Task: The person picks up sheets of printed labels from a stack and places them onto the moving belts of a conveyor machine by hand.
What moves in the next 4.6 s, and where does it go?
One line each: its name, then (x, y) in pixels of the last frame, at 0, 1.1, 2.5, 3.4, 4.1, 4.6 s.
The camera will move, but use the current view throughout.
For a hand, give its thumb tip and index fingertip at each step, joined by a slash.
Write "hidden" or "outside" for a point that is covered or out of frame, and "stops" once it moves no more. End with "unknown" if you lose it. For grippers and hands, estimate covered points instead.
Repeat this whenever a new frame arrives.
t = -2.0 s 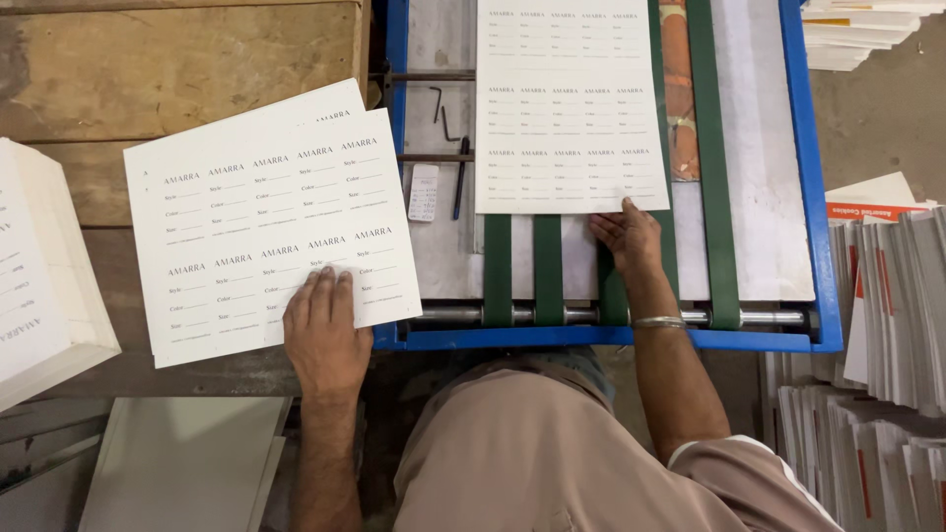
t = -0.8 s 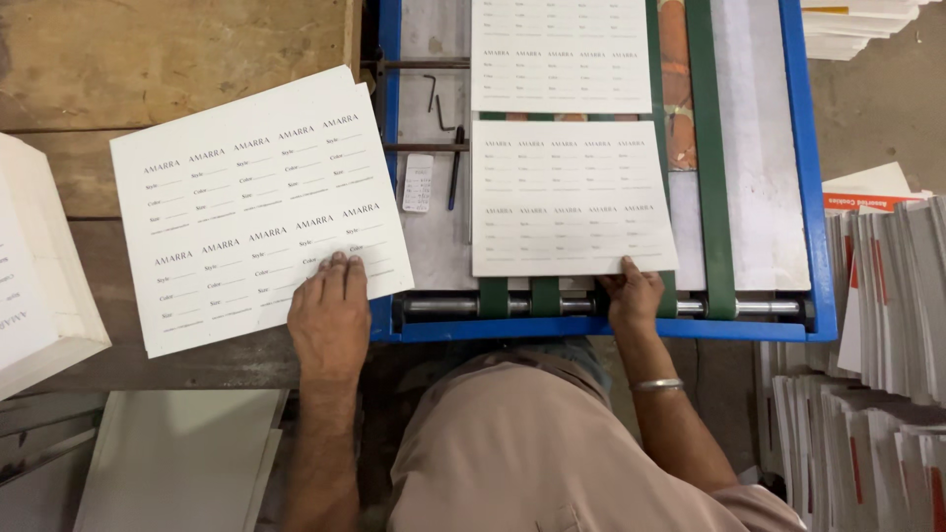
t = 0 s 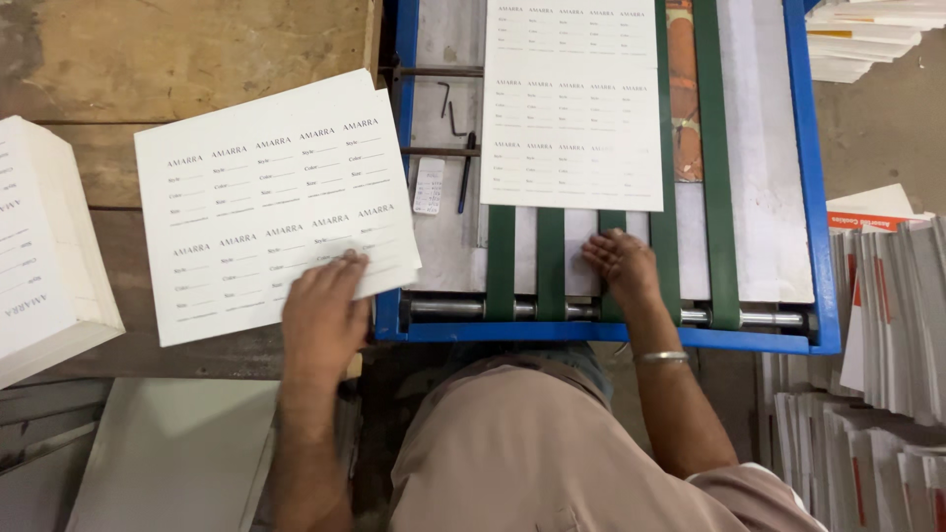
white printed label sheet: (278, 219) (573, 199) (566, 64) (566, 64) hidden hidden
white printed label sheet: hidden (279, 208) (543, 167) (577, 156) (591, 78) (591, 78)
white printed label sheet: hidden hidden (268, 181) (269, 196) (297, 203) (538, 181)
left hand: (369, 294)/(360, 258) (357, 270)/(355, 249) (383, 278)/(358, 234) (337, 275)/(341, 253) (383, 276)/(379, 234) (392, 281)/(368, 239)
right hand: (615, 227)/(601, 229) (647, 253)/(644, 251) (605, 231)/(599, 229) (623, 219)/(614, 214) (526, 273)/(512, 256) (628, 247)/(621, 244)

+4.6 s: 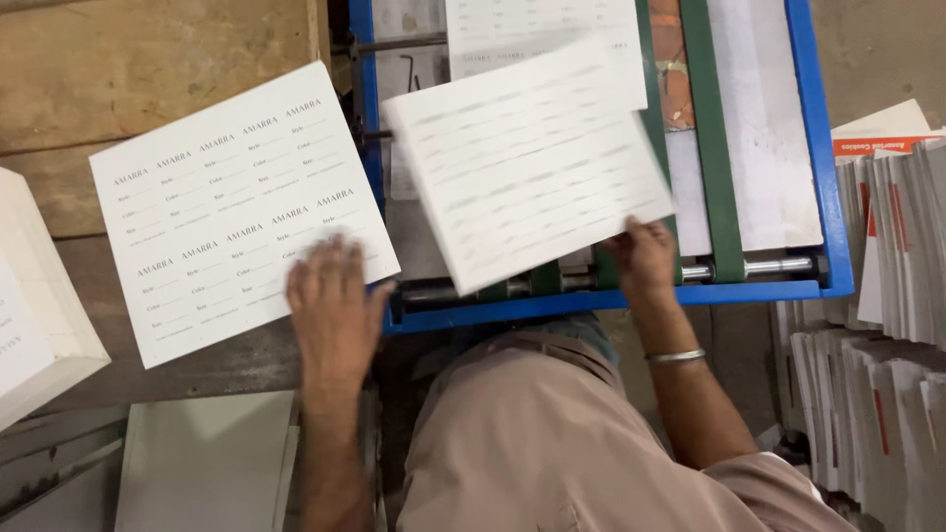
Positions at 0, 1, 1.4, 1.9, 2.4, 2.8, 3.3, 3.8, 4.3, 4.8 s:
white printed label sheet: (528, 163) (539, 31) (539, 31) (539, 31) (539, 31) (539, 31) hidden hidden hidden hidden
white printed label sheet: (241, 211) (225, 238) (232, 240) (496, 172) (555, 168) (550, 128) (500, 69) stops
white printed label sheet: hidden hidden hidden (213, 236) (233, 236) (237, 246) (270, 252) (524, 165) (548, 168) (540, 120)
white printed label sheet: hidden hidden hidden hidden hidden hidden (149, 211) (234, 211) (244, 226) (249, 228)
left hand: (388, 285)/(358, 246) (356, 308)/(344, 270) (345, 294)/(336, 253) (413, 300)/(384, 260) (361, 293)/(347, 268) (348, 297)/(343, 265) (398, 287)/(386, 243) (376, 281)/(353, 241) (352, 280)/(350, 262) (360, 288)/(344, 259)
right hand: (629, 219)/(622, 216) (620, 190)/(612, 190) (532, 249)/(519, 235) (613, 218)/(611, 217) (641, 220)/(636, 213) (626, 184)/(616, 184) (513, 262)/(497, 244) (629, 215)/(627, 217) (630, 224)/(624, 223) (619, 182)/(605, 186)

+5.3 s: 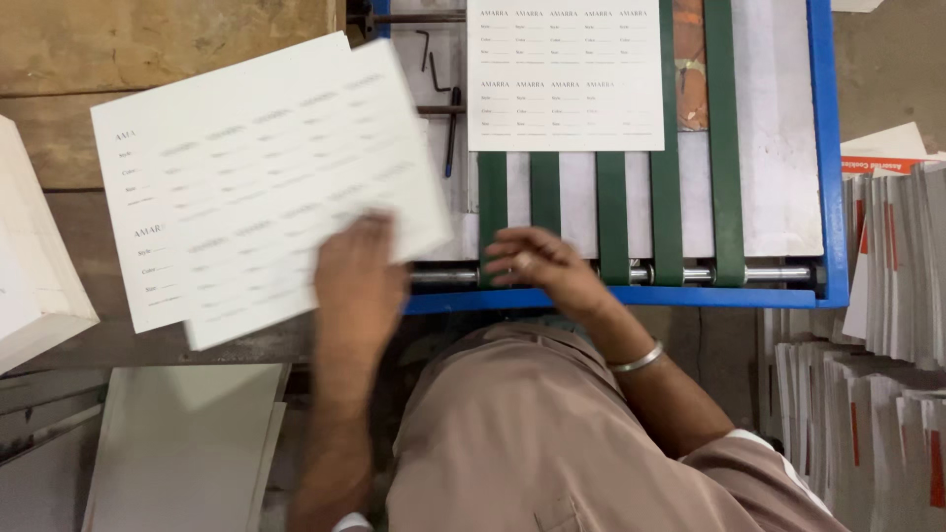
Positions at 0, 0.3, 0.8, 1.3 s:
white printed label sheet: (296, 192) (420, 182) (581, 176) (573, 120)
white printed label sheet: (155, 170) (155, 170) (254, 181) (258, 186)
left hand: (399, 266)/(388, 218) (468, 277)/(441, 229) (350, 251)/(352, 227) (360, 271)/(356, 235)
right hand: (521, 253)/(505, 235) (553, 223)/(546, 213) (655, 240)/(656, 232) (638, 183)/(629, 181)

